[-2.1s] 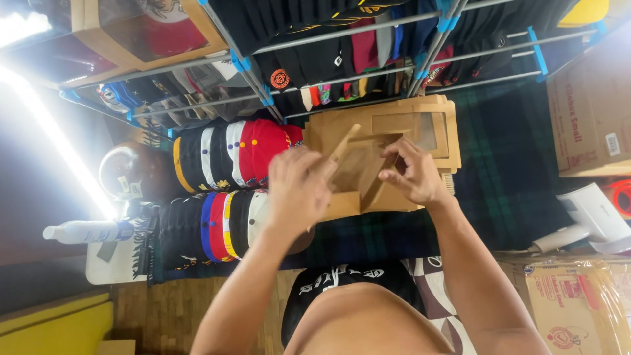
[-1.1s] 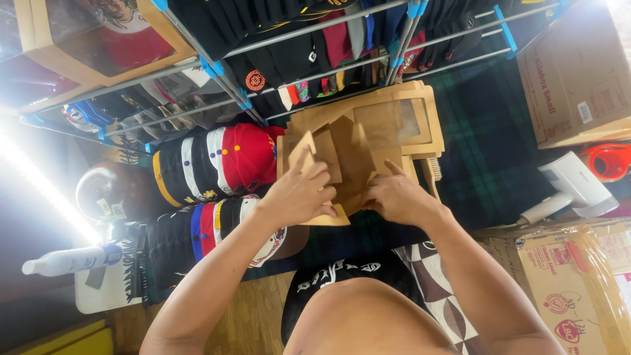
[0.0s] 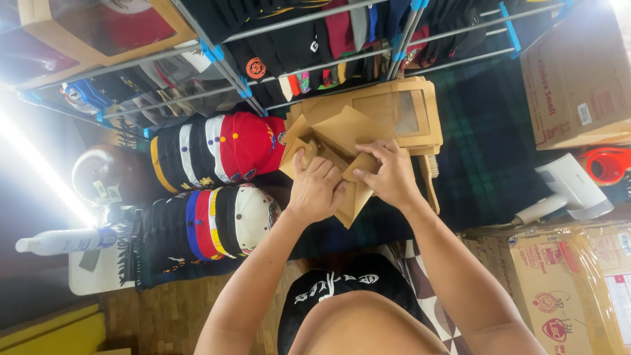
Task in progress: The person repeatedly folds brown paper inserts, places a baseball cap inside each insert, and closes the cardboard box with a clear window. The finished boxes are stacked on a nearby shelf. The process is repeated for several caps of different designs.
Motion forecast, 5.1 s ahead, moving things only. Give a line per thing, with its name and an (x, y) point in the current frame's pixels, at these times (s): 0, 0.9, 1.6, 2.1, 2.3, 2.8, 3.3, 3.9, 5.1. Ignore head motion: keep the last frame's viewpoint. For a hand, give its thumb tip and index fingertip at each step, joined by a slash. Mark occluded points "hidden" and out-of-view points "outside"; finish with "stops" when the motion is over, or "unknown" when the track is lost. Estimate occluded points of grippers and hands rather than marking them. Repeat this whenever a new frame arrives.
brown cardboard window box: (333, 163) (335, 154) (335, 165) (334, 163) (334, 165) (336, 163) (334, 165) (335, 162) (336, 177)
left hand: (346, 184)/(336, 181) (360, 175)/(361, 180) (297, 156)/(308, 136) (314, 179)/(329, 152) (317, 177)/(326, 151) (324, 168)/(325, 152) (333, 193)/(323, 156) (314, 168)/(333, 154) (335, 172)/(333, 151)
right hand: (355, 172)/(357, 148) (368, 164)/(356, 161) (351, 174)/(353, 166) (347, 182)/(348, 171) (347, 183)/(348, 170) (346, 181)/(349, 170) (352, 171)/(354, 155) (344, 163)/(351, 143) (342, 153)/(344, 151)

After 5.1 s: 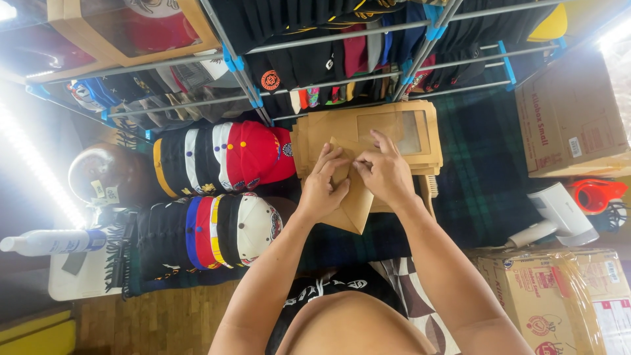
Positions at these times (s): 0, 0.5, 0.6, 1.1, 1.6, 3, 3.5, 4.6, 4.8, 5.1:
brown cardboard window box: (349, 187) (349, 188) (349, 189) (350, 186) (344, 165) (348, 153) (320, 151) (353, 138) (359, 146) (359, 146)
cream baseball cap with brown brim: (262, 227) (262, 227) (262, 227) (262, 227) (262, 227) (262, 227) (262, 227) (262, 227) (270, 216) (270, 221)
left hand: (349, 183)/(348, 162) (347, 183)/(344, 160) (346, 184)/(341, 159) (357, 188)/(336, 148) (328, 196)/(280, 150) (345, 214)/(317, 169) (281, 149)/(278, 145) (320, 150)/(313, 129) (271, 193)/(260, 180) (270, 236)/(246, 222)
right hand: (357, 164)/(358, 162) (353, 170)/(354, 164) (352, 169)/(353, 166) (357, 156)/(383, 138) (397, 174)/(399, 180) (362, 184)/(364, 163) (359, 168)/(355, 160) (380, 171)/(402, 151) (384, 174)/(414, 154) (361, 216)/(364, 212)

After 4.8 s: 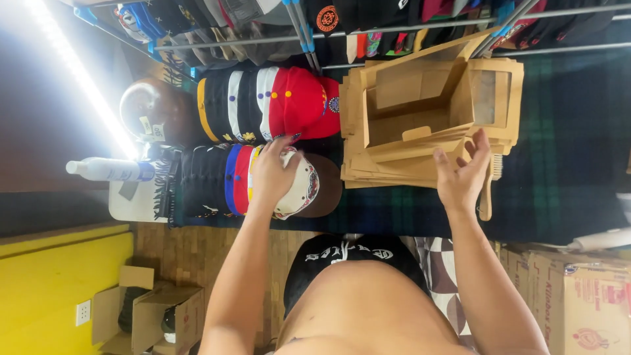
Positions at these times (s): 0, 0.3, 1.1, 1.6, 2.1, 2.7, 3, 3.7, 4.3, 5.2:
brown cardboard window box: (416, 106) (416, 106) (416, 106) (398, 159) (402, 137) (404, 137) (403, 138) (409, 125) (402, 131) (405, 138)
cream baseball cap with brown brim: (301, 184) (299, 187) (263, 244) (435, 161) (439, 106) (433, 119) (440, 128) (427, 148) stops
left hand: (306, 155)/(295, 140) (299, 199)/(277, 181) (257, 209)/(280, 197) (390, 126)/(392, 98) (356, 124)/(360, 96) (355, 124)/(370, 118) (363, 124)/(377, 125) (363, 115)/(370, 98) (362, 117)/(364, 101) (355, 164)/(351, 131)
right hand: (438, 151)/(483, 131) (400, 191)/(405, 188) (343, 248)/(330, 224) (488, 158)/(478, 157) (469, 141)/(462, 139) (456, 136)/(459, 119) (449, 133)/(439, 123) (454, 124)/(465, 111) (449, 122)/(462, 108) (442, 166)/(439, 131)

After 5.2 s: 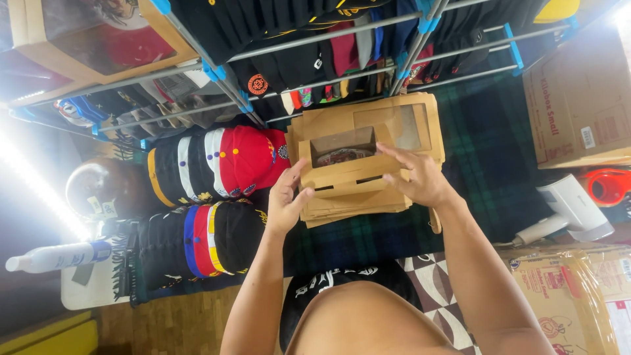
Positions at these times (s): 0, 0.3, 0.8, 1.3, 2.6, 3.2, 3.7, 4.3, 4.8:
brown cardboard window box: (350, 158) (347, 153) (346, 150) (344, 148) (339, 148) (342, 148) (343, 151) (344, 185) outside
cream baseball cap with brown brim: (344, 157) (344, 157) (344, 157) (344, 157) (344, 157) (344, 157) (344, 157) (324, 209) hidden
left hand: (313, 188)/(305, 160) (313, 180)/(310, 168) (315, 177)/(302, 175) (335, 189)/(330, 187) (297, 181)/(301, 176) (339, 179)/(340, 172) (339, 176)/(335, 173) (307, 215)/(299, 192) (112, 198)/(57, 179)
right hand: (387, 176)/(378, 147) (382, 163)/(383, 153) (376, 161)/(379, 155) (373, 163)/(379, 156) (386, 169)/(378, 168) (385, 168)/(377, 170) (373, 174)/(378, 172) (380, 197)/(379, 189) (205, 161)/(189, 84)

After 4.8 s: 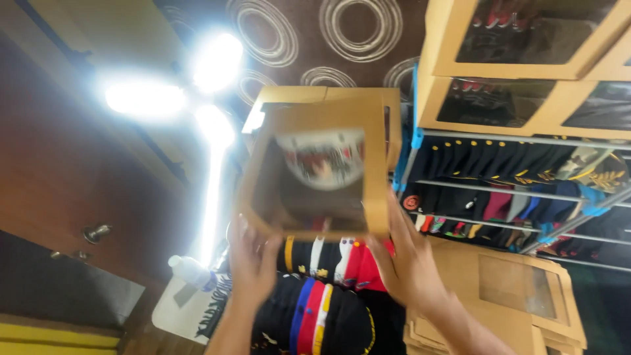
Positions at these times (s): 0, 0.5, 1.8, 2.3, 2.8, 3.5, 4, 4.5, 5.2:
brown cardboard window box: (317, 168) (276, 84) hidden (344, 149) stops
cream baseball cap with brown brim: (320, 163) (291, 89) hidden hidden hidden hidden hidden hidden hidden
brown cardboard window box: (483, 291) (483, 291) (441, 291) (456, 296) (469, 303) (458, 314) (472, 322) (459, 296) (459, 298)
left hand: (280, 239)/(258, 214) (269, 119)/(242, 101) (388, 325)/(369, 304) (392, 306)/(391, 311) (409, 343)/(392, 332) outside outside/(418, 352) (404, 313)/(413, 303) (426, 322)/(422, 309)
right hand: (372, 239)/(388, 193) (319, 137)/(335, 94) (451, 344)/(475, 335) (453, 334)/(483, 328) (497, 328)/(565, 327) (462, 332)/(498, 298) (487, 341)/(504, 297) (470, 329)/(501, 289) (454, 299)/(499, 270)

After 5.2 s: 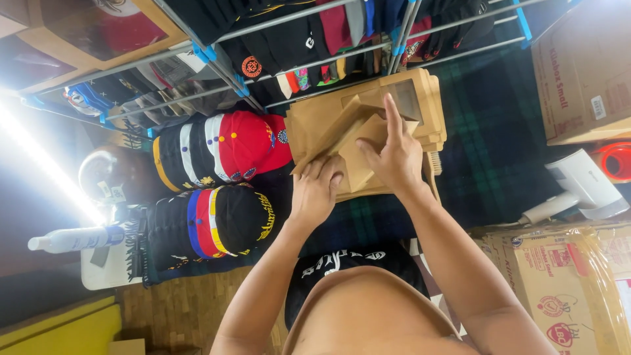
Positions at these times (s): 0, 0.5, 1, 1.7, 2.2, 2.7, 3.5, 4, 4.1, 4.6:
brown cardboard window box: (350, 146) (360, 153) (382, 152) (357, 150) (349, 143) (346, 152) (344, 164) (343, 168) stops
left hand: (341, 177)/(337, 167) (313, 179)/(300, 150) (356, 199)/(358, 172) (357, 173)/(355, 158) (354, 168)/(352, 157) (348, 163)/(341, 133) (327, 166)/(343, 144) (326, 157)/(345, 140) (326, 156)/(343, 139) (348, 185)/(333, 170)
right hand: (358, 145)/(390, 95) (379, 163)/(414, 115) (378, 193)/(369, 169) (386, 201)/(390, 196) (364, 162)/(381, 139) (359, 168)/(358, 165) (354, 183)/(355, 174) (354, 188)/(353, 177) (353, 187)/(353, 176) (391, 138)/(384, 129)

